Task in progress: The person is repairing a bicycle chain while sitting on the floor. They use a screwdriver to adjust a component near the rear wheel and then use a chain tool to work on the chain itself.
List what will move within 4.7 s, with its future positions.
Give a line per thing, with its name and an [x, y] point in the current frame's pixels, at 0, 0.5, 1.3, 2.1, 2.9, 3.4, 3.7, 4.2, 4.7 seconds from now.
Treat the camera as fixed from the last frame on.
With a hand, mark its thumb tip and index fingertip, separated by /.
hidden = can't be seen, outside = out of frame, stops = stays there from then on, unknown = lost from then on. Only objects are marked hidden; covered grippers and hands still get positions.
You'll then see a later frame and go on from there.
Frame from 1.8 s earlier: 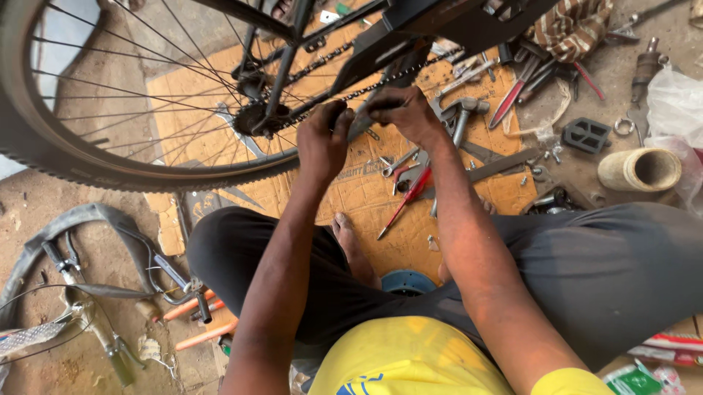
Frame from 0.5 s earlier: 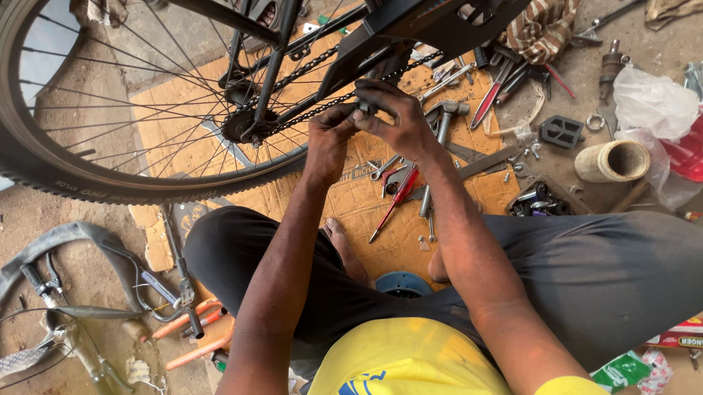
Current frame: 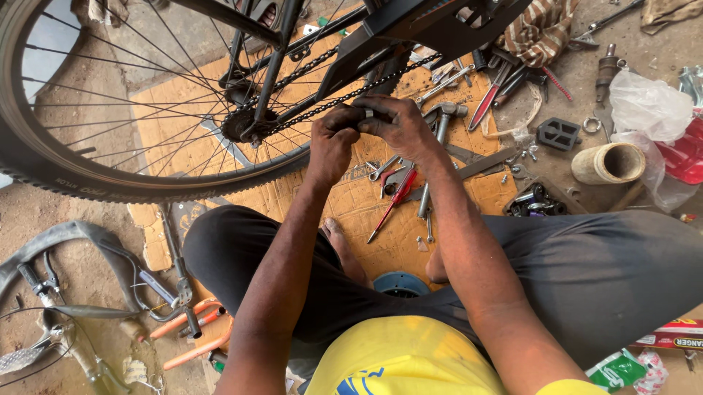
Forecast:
small black metal clamp with bolt: [366, 113] [357, 112] [358, 107] [356, 110] [350, 103] [355, 105] [349, 123] [346, 131] [354, 133]
left hand: [354, 133]/[365, 120] [354, 122]/[353, 107] [363, 115]/[356, 104] [351, 115]/[340, 106] [333, 93]/[330, 82] [338, 98]/[336, 80] [333, 111]/[316, 91] [343, 117]/[343, 115] [355, 128]/[357, 132]
right hand: [359, 129]/[356, 105] [381, 110]/[373, 97] [379, 105]/[376, 94] [374, 99]/[373, 94] [375, 89]/[363, 88] [379, 89]/[370, 86] [362, 104]/[355, 106] [351, 121]/[345, 123] [350, 144]/[351, 122]

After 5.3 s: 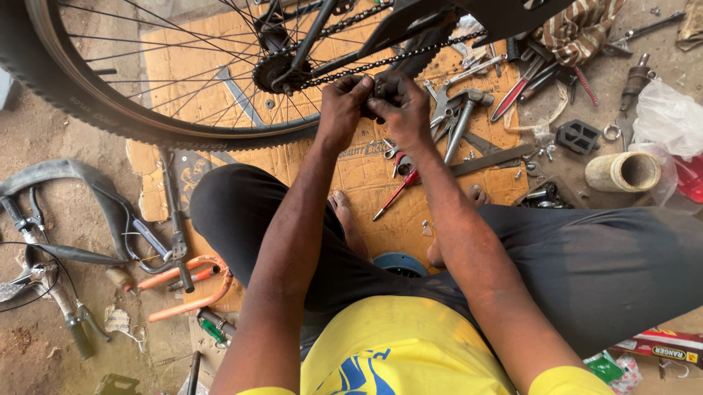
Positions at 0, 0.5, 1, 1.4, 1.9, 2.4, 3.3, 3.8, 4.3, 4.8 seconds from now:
small black metal clamp with bolt: [376, 92] [361, 95] [367, 78] [371, 70] [371, 65] [366, 65] [372, 72] [372, 69] [377, 77] [378, 76]
left hand: [366, 79]/[372, 85] [351, 85]/[357, 90] [367, 81]/[357, 54] [372, 69]/[374, 48] [370, 71]/[371, 47] [366, 68]/[364, 56] [367, 65]/[368, 59] [368, 67]/[370, 50] [369, 65]/[370, 59] [361, 72]/[368, 59]
right hand: [370, 103]/[374, 79] [366, 90]/[369, 78] [377, 88]/[383, 77] [381, 78]/[376, 72] [379, 76]/[376, 68] [376, 76]/[372, 69] [378, 78]/[369, 76] [381, 79]/[374, 76] [396, 76]/[396, 69] [403, 62]/[399, 61]

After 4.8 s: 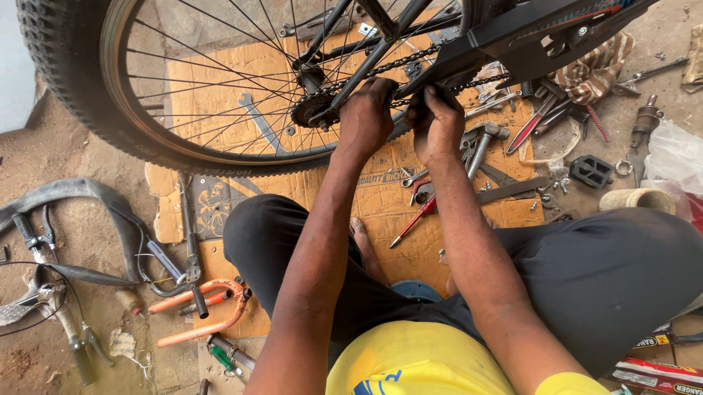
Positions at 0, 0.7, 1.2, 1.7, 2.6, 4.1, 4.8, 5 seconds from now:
left hand: [385, 97]/[393, 85] [382, 102]/[389, 86] [403, 88]/[393, 83] [407, 84]/[400, 85] [395, 95]/[391, 93] [399, 86]/[401, 74] stops
right hand: [426, 88]/[422, 88] [392, 107]/[396, 98] [394, 99]/[393, 97] [396, 98]/[397, 101] [408, 101]/[409, 96] [414, 93]/[416, 82] stops

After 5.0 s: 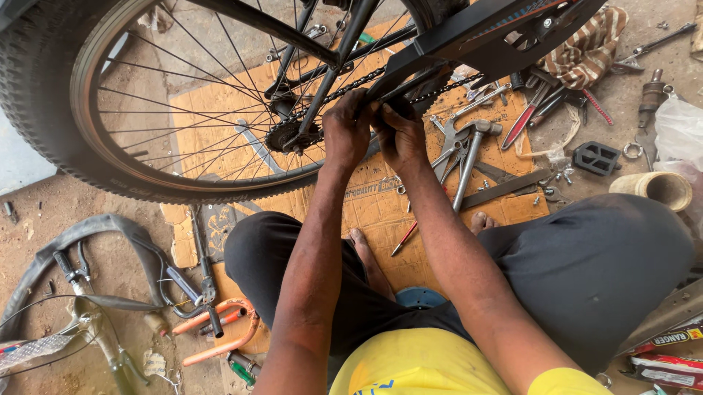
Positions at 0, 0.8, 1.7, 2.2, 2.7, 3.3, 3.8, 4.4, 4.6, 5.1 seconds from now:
small black metal clamp with bolt: [373, 108] [374, 122] [487, 188] [487, 180] [459, 146] [375, 144] [379, 145] [381, 153] [377, 147] [377, 157]
left hand: [372, 104]/[370, 94] [373, 108]/[363, 105] [382, 102]/[379, 86] [374, 112]/[367, 90] [362, 121]/[351, 112] [372, 142]/[379, 150] [371, 141]/[371, 151] [368, 142]/[369, 151] [367, 141]/[366, 149] [373, 149]/[375, 159]
right hand: [386, 106]/[387, 94] [385, 122]/[385, 110] [481, 193]/[485, 188] [483, 178]/[495, 182] [458, 150]/[459, 144] [380, 143]/[380, 137] [380, 147]/[380, 140] [379, 147]/[376, 146] [379, 150]/[378, 141] [378, 160]/[376, 150]

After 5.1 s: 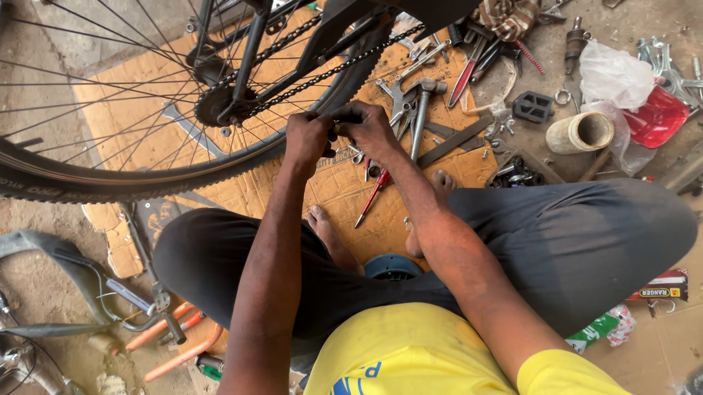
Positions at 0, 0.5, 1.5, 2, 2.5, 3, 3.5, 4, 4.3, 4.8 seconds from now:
small black metal clamp with bolt: [334, 125] [334, 115] [327, 64] [328, 64] [322, 62] [324, 64] [326, 62] stops
left hand: [328, 116]/[333, 128] [322, 107]/[324, 112] [315, 60]/[318, 52] [315, 62]/[321, 55] [310, 61]/[316, 58] [312, 59]/[317, 56] [316, 60]/[320, 56] [314, 59]/[321, 57] [313, 65]/[320, 57] [314, 66]/[323, 48]
right hand: [336, 128]/[332, 117] [337, 115]/[335, 106] [335, 66]/[334, 59] [337, 64]/[336, 55] [331, 60]/[330, 52] [330, 62]/[332, 53] [333, 59]/[329, 52] [336, 57]/[332, 48] [329, 64]/[334, 50] [332, 55]/[343, 57]

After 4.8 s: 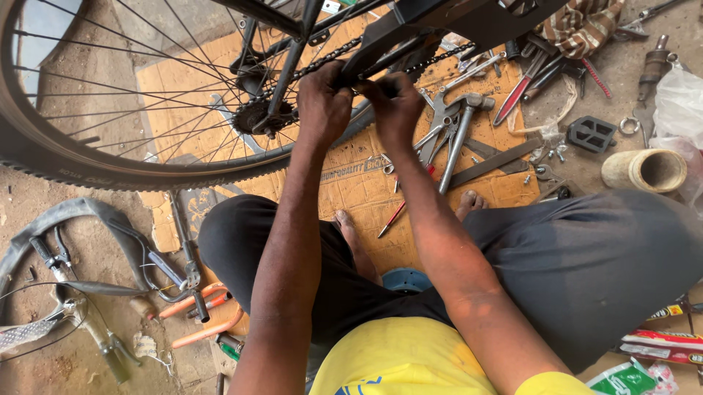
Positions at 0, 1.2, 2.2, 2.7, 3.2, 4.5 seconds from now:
small black metal clamp with bolt: [358, 84] [365, 85] [355, 86] [356, 92] [359, 96] [341, 68]
left hand: [343, 90]/[353, 73] [362, 79]/[353, 76] [352, 81]/[345, 68] [356, 75]/[347, 69] [358, 75]/[349, 75] [386, 91]/[383, 89]
right hand: [362, 79]/[372, 81] [366, 89]/[373, 80] [362, 87]/[364, 75] [357, 87]/[362, 83] [356, 93]/[363, 92] [408, 68]/[400, 58]

